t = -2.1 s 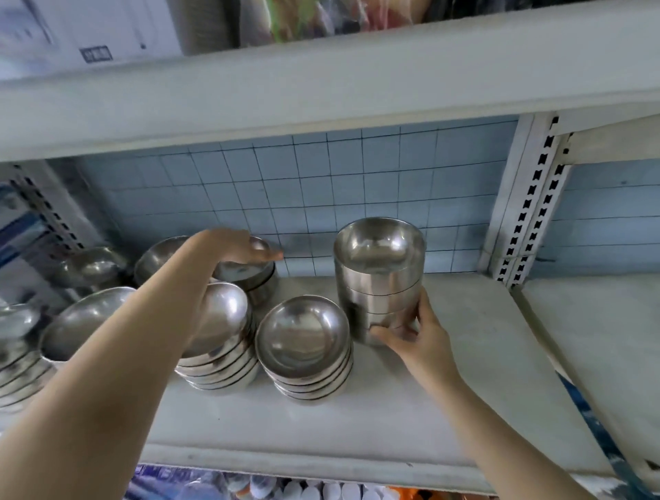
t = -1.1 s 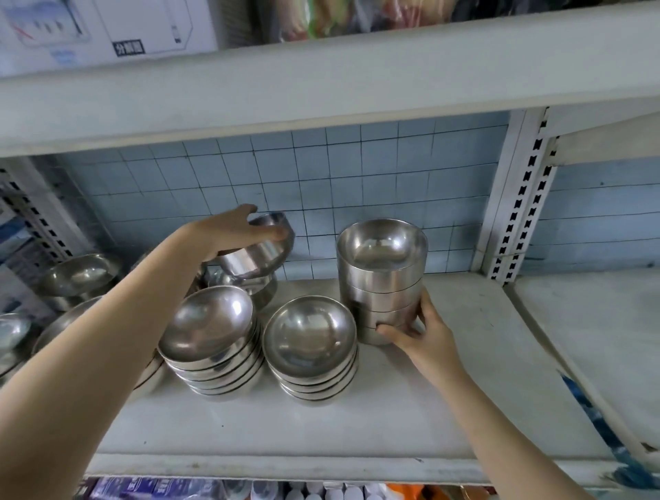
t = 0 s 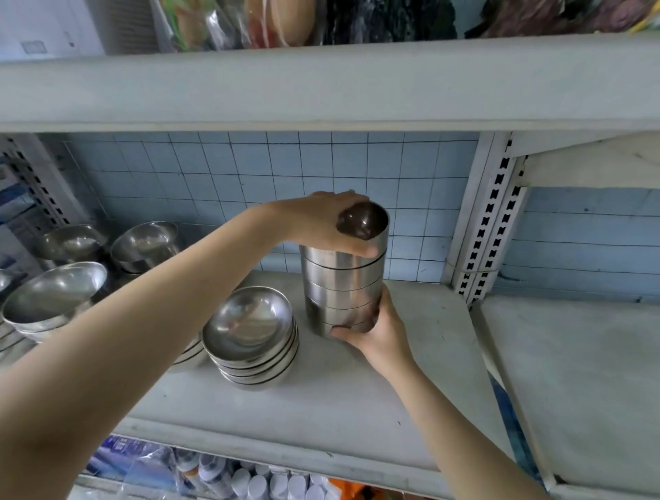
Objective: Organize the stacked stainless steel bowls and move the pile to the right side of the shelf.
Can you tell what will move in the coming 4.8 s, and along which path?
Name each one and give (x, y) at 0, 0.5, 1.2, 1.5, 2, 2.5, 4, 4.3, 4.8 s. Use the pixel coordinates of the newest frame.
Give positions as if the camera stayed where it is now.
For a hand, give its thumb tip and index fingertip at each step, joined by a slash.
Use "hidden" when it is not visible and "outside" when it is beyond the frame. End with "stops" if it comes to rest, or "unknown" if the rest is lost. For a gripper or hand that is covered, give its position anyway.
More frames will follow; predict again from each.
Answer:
stack of straight-sided steel bowls: (343, 296) (407, 281) (415, 273) stops
straight-sided steel bowl: (349, 233) (413, 218) (423, 218) stops
straight-sided steel bowl: (221, 270) (221, 270) (221, 270) (221, 270) (221, 270) (213, 264) (337, 313) (338, 317) (342, 347)
straight-sided steel bowl: (146, 245) (146, 245) (146, 245) (146, 245) (142, 243) (143, 245) (282, 259) (289, 239) (348, 303)
straight-sided steel bowl: hidden hidden hidden (135, 272) (136, 268) (134, 268) (266, 282) (264, 268) (264, 268)
left hand: (381, 252)/(370, 199) (392, 246)/(381, 197) (221, 222)/(222, 203) (149, 223)/(143, 230) (169, 243)/(157, 221) (169, 242)/(153, 217) (312, 268)/(291, 245) (316, 257)/(301, 211) (357, 341)/(374, 265)
right hand: (331, 332)/(363, 286) (400, 312)/(429, 265) (286, 263)/(294, 256) (222, 244)/(246, 246) (225, 253)/(239, 270) (234, 265)/(237, 280) (371, 320)/(364, 342) (335, 351)/(367, 309) (340, 361)/(378, 322)

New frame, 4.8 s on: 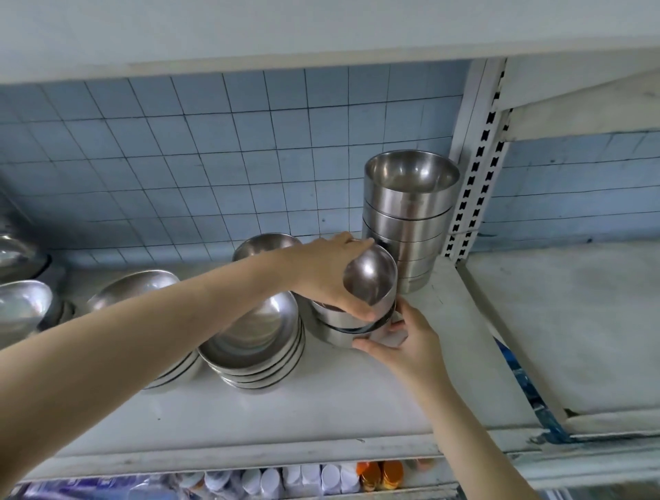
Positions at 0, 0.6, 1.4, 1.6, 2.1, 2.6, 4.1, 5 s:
straight-sided steel bowl: (358, 283) (353, 311) stops
straight-sided steel bowl: (266, 249) (266, 249) (264, 245) (316, 241) (362, 277) (351, 295) stops
straight-sided steel bowl: (18, 258) (18, 258) (18, 258) (18, 258) (18, 258) (18, 258) (46, 266) (51, 173)
straight-sided steel bowl: hidden hidden hidden hidden hidden hidden outside (10, 233)
left hand: (374, 322)/(372, 239) (323, 260)/(301, 208) (297, 257)/(282, 223) (343, 266)/(334, 217) (379, 309)/(375, 230) (293, 260)/(286, 225) outside outside
right hand: (352, 344)/(381, 297) (352, 345)/(383, 294) (352, 344)/(383, 292) (351, 343)/(382, 292) (351, 344)/(381, 297) (360, 261)/(365, 243) (21, 258)/(62, 273) (24, 177)/(52, 185)

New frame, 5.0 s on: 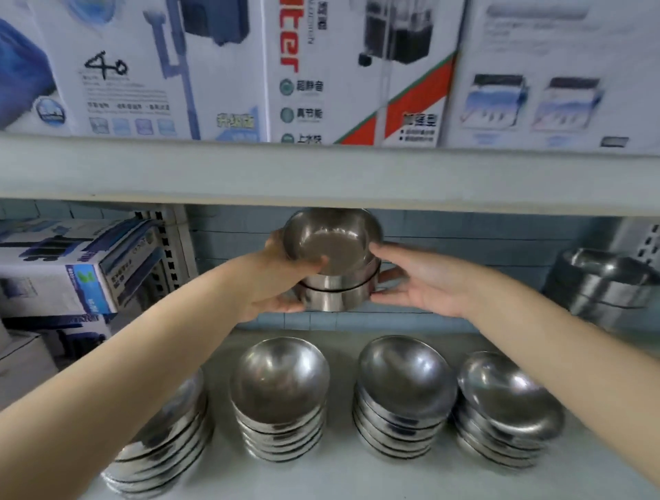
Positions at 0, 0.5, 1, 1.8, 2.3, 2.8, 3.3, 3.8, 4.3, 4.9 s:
straight-sided steel bowl: (570, 419) (570, 419) (570, 419) (570, 419) (570, 419) (570, 419) (570, 419) (570, 417) (611, 462) (631, 469)
straight-sided steel bowl: (576, 395) (576, 395) (576, 395) (576, 395) (576, 395) (576, 395) (576, 395) (580, 402) (622, 442) (644, 451)
straight-sided steel bowl: (617, 375) (617, 375) (617, 375) (617, 375) (617, 375) (617, 375) (617, 375) (608, 385) (657, 425) outside
straight-sided steel bowl: (332, 245) (617, 297) outside outside (644, 337) (659, 365) (659, 365) (611, 361) outside outside
straight-sided steel bowl: (336, 294) (611, 370) outside (621, 354) (583, 313) (625, 313) (613, 311) (595, 308) (629, 336) (655, 343)
left hand: (326, 263)/(305, 239) outside/(531, 267) outside/(654, 406) (659, 380)/(579, 324) (617, 338)/(535, 299) outside/(575, 286) outside/(568, 321) (624, 417)/(525, 378) (656, 474)/(562, 420) outside/(580, 415)
right hand: (365, 251)/(356, 257) outside/(624, 309) outside outside (645, 368)/(627, 312) outside/(642, 295) outside/(642, 300) outside/(641, 299) outside outside

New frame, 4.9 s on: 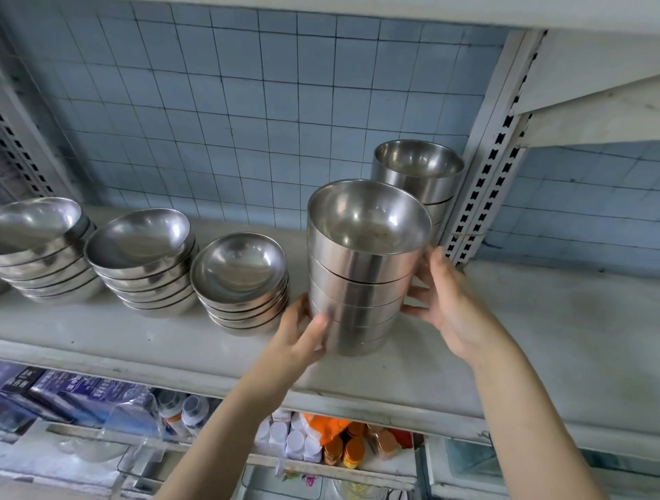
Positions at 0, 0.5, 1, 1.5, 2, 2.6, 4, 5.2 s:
stack of straight-sided steel bowls: (438, 214) (438, 214) (438, 214) (438, 214) (438, 214) (438, 214) (438, 214) (406, 238)
straight-sided steel bowl: (353, 345) (329, 381) outside outside (610, 364) (568, 326) (543, 285) (543, 285)
straight-sided steel bowl: (354, 330) (329, 362) outside outside (624, 349) (577, 310) (548, 268) (548, 268)
straight-sided steel bowl: (356, 314) (313, 352) outside outside (657, 334) (598, 291) (557, 248) (557, 248)
straight-sided steel bowl: (360, 292) (340, 325) (612, 482) outside (647, 304) (595, 265) (570, 225) (570, 225)
straight-sided steel bowl: (369, 229) (361, 250) outside outside outside (625, 217) (590, 190) (590, 190)
left hand: (333, 313)/(320, 297) (297, 319)/(321, 298) (553, 459)/(530, 400) outside/(650, 400) (639, 327)/(586, 313) (572, 332)/(523, 281) (544, 292)/(494, 253) (398, 282)/(377, 239)
right hand: (428, 257)/(392, 236) (410, 302)/(408, 271) outside outside outside (657, 264)/(648, 217) (608, 242)/(621, 217) (440, 199)/(444, 174)

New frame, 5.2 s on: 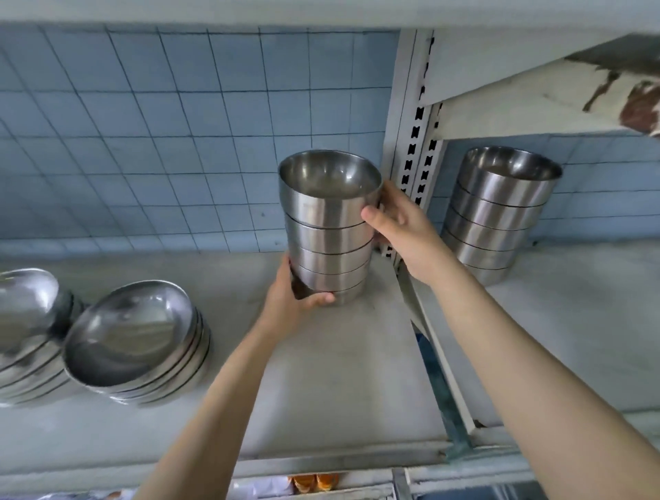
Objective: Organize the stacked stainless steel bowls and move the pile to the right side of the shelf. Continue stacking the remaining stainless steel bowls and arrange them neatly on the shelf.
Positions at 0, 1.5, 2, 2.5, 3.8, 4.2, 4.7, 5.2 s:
stack of straight-sided steel bowls: (329, 258) (340, 326) (541, 414) outside outside (622, 240) (622, 238) (635, 236)
straight-sided steel bowl: (329, 188) (344, 247) (619, 322) outside outside (647, 174) (643, 173) (658, 172)
left hand: (334, 300)/(307, 255) (340, 372)/(306, 295) (511, 450)/(445, 333) outside/(650, 365) (627, 303)/(567, 264) (599, 269)/(537, 241) (588, 268)/(532, 240) (588, 277)/(530, 250)
right hand: (357, 210)/(361, 179) (389, 288)/(389, 238) outside/(605, 310) outside outside (645, 193)/(631, 178) (640, 194)/(630, 181) outside/(650, 177)

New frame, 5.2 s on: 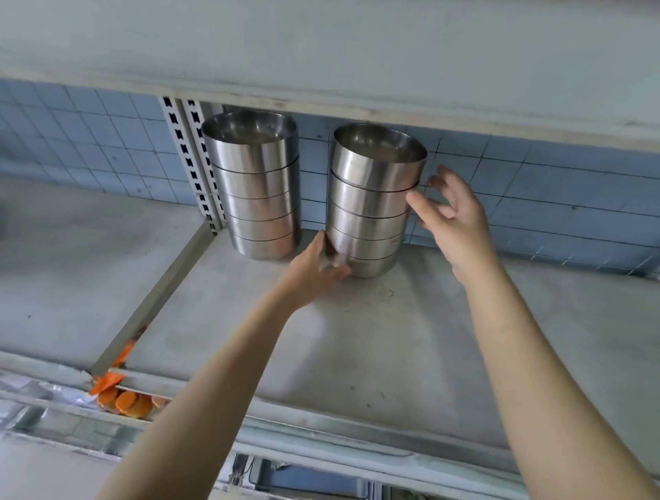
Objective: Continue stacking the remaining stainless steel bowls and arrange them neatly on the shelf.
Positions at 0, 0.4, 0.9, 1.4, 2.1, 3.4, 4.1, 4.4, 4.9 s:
left hand: (354, 270)/(328, 236) (171, 335)/(175, 309) outside outside outside outside outside outside outside
right hand: (407, 194)/(432, 171) (252, 292)/(259, 271) outside outside outside outside outside outside outside

